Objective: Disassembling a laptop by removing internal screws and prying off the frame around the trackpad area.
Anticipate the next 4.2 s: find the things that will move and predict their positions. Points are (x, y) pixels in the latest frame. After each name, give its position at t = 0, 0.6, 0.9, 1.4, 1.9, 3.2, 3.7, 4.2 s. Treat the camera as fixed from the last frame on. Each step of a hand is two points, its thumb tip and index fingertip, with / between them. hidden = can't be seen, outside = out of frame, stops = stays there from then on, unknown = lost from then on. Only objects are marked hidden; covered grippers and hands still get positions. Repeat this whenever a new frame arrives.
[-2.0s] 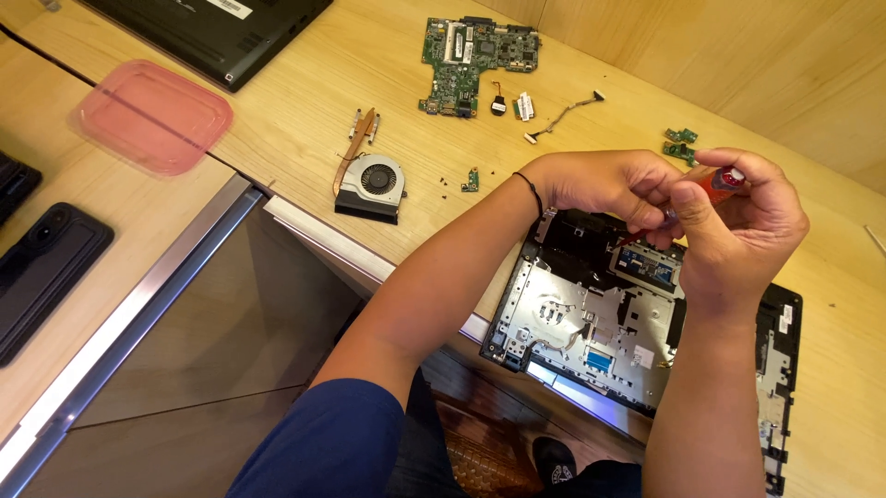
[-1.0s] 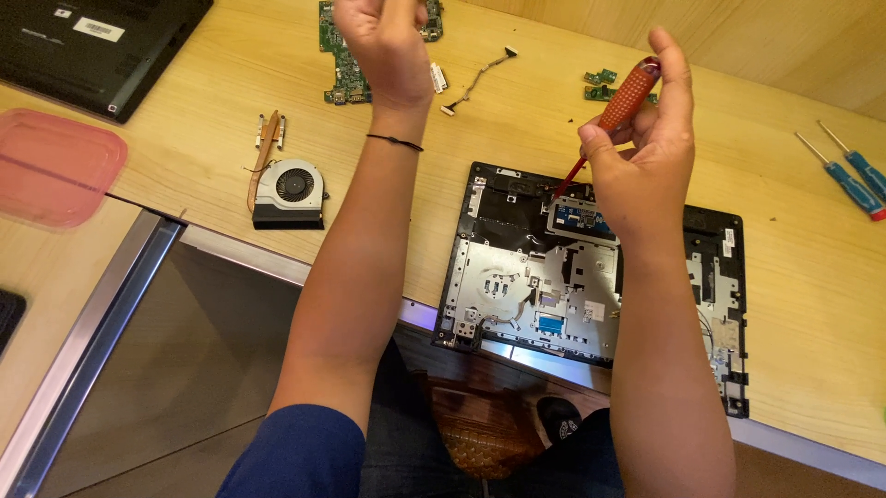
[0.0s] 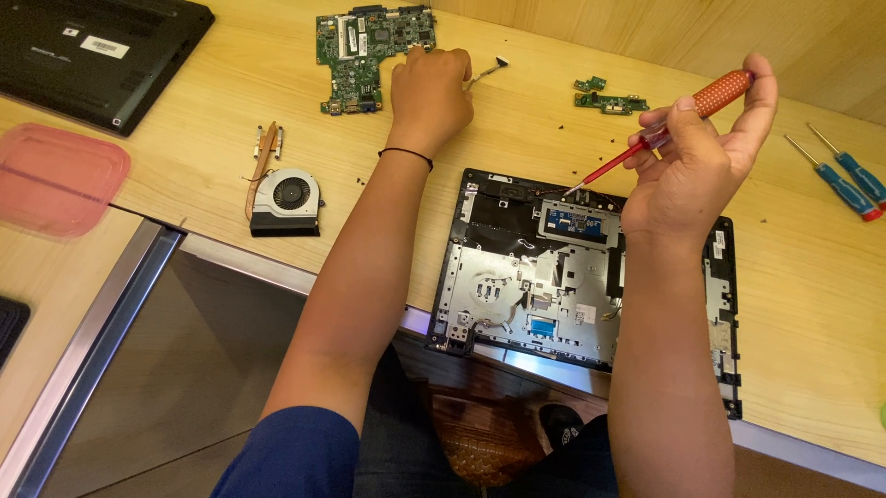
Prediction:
red screwdriver with dotted handle: (662, 134) outside outside (876, 171) (878, 168) (862, 176) (870, 175) (857, 170)
left hand: (459, 93)/(462, 85) (443, 103)/(456, 97) (442, 101)/(455, 94) (454, 94)/(461, 86) (512, 109)/(515, 103) (543, 168)/(551, 162) (569, 172)/(587, 168) (574, 196)/(587, 190)
right hand: (679, 110)/(750, 57) outside outside outside outside outside outside (877, 146)/outside

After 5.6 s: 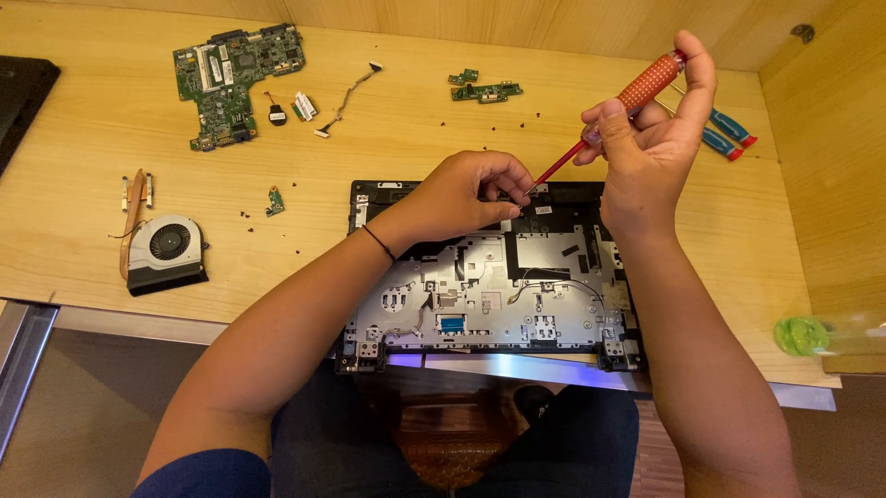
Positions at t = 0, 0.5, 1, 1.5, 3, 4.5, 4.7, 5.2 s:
red screwdriver with dotted handle: (598, 130) (597, 133) (612, 123) (594, 137) (601, 132) (701, 141) (724, 230) (716, 320)
left hand: (520, 215)/(532, 194) (523, 202)/(524, 198) (517, 186)/(520, 193) (508, 178)/(515, 185) (513, 177)/(518, 181) (505, 219)/(516, 205) (504, 224)/(516, 210) (501, 225)/(514, 211)
right hand: (610, 96)/(684, 42) (609, 96)/(689, 45) (618, 100)/(719, 45) (596, 124)/(705, 70) (604, 117)/(725, 59) (692, 129)/(846, 98) (713, 223)/(869, 192) (701, 310)/(844, 299)

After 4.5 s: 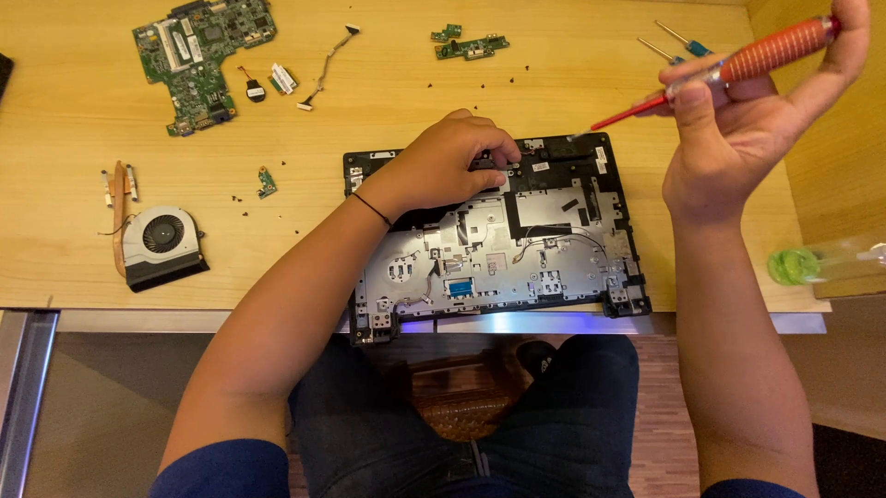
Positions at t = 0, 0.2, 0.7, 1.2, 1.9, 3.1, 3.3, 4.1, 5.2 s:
red screwdriver with dotted handle: (699, 82) (725, 170) (719, 259) (735, 273) (733, 274) (733, 276) (734, 274) (727, 274) (746, 286)
left hand: (505, 181)/(515, 166) (504, 185)/(515, 170) (501, 187)/(513, 172) (501, 186)/(512, 173) (501, 185)/(511, 173) (500, 186)/(510, 174) (500, 186)/(510, 174) (502, 185)/(509, 175) (592, 297)/(621, 274)
right hand: (689, 69)/(845, 23) (714, 165)/(867, 119) (705, 251)/(843, 226) (729, 266)/(875, 252) (734, 268)/(861, 256) (739, 268)/(855, 260) (738, 264)/(857, 260) (730, 266)/(850, 258) (755, 273)/(869, 287)

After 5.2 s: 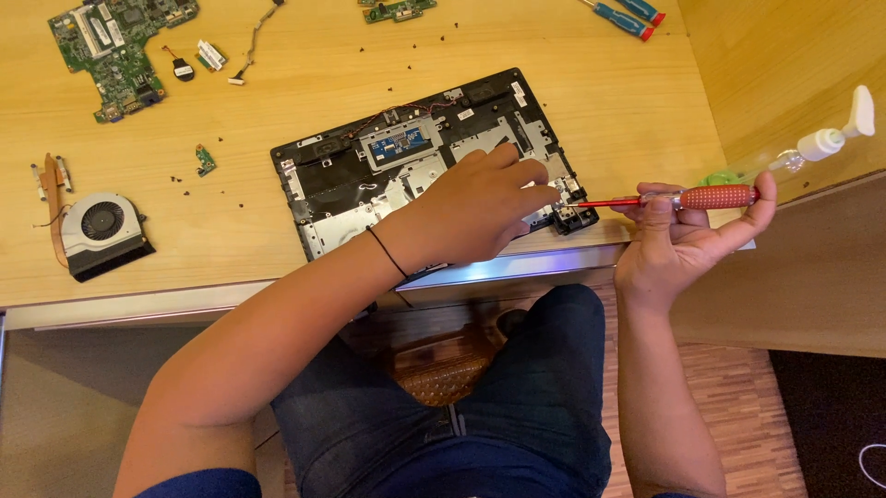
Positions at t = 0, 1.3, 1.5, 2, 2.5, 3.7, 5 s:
red screwdriver with dotted handle: (662, 201) (678, 193) (674, 187) (662, 214) (671, 210) (659, 213) (655, 208)
left hand: (526, 229)/(549, 204) (533, 217)/(566, 200) (548, 227)/(568, 203) (537, 232)/(568, 204) (521, 245)/(557, 223) (518, 239)/(552, 221) (516, 238)/(545, 223)
right hand: (666, 186)/(762, 184) (681, 176)/(788, 183) (680, 171)/(770, 171) (664, 204)/(741, 198) (680, 195)/(772, 189) (654, 204)/(762, 187) (655, 197)/(762, 184)

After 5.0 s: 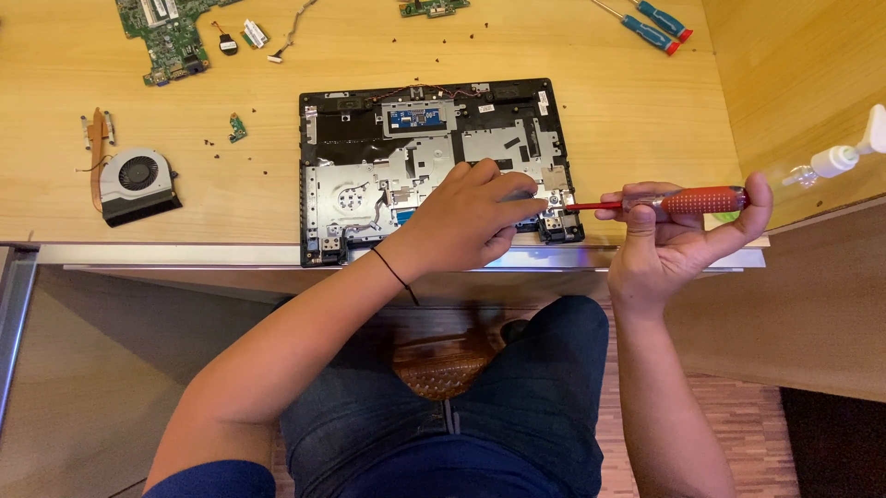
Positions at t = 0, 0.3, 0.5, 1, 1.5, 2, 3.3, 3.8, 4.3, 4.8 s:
red screwdriver with dotted handle: (647, 203) (647, 202) (646, 205) (647, 206) (649, 201) (647, 199) (639, 192) (602, 176) stops
right hand: (648, 194)/(753, 184) (647, 192)/(749, 180) (647, 195)/(749, 185) (646, 195)/(748, 189) (649, 187)/(742, 184) (651, 184)/(741, 183) (630, 187)/(729, 156) (585, 182)/(649, 130) (590, 180)/(658, 135) (590, 180)/(658, 136)

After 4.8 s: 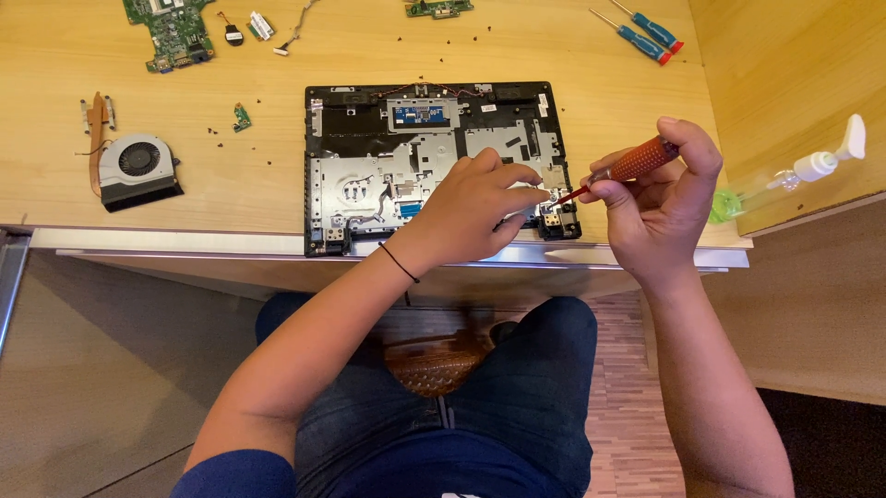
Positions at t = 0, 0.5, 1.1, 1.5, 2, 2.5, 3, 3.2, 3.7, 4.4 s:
red screwdriver with dotted handle: (604, 176) (600, 168) (595, 163) (604, 158) (574, 170) (581, 178) (572, 162) (583, 170) (586, 167) (592, 166)
left hand: (519, 214)/(545, 202) (583, 194)/(589, 162) (599, 188)/(609, 153) (601, 187)/(607, 136) (578, 184)/(591, 108) (597, 186)/(598, 95) (602, 185)/(598, 76) (576, 181)/(596, 85) (578, 176)/(600, 87) (597, 179)/(596, 98)
right hand: (594, 175)/(661, 133) (611, 161)/(641, 118) (564, 166)/(585, 149) (577, 160)/(613, 150) (608, 179)/(573, 135) (635, 176)/(604, 166) (611, 169)/(599, 147) (609, 181)/(572, 150) (629, 175)/(595, 163) (609, 165)/(625, 148)

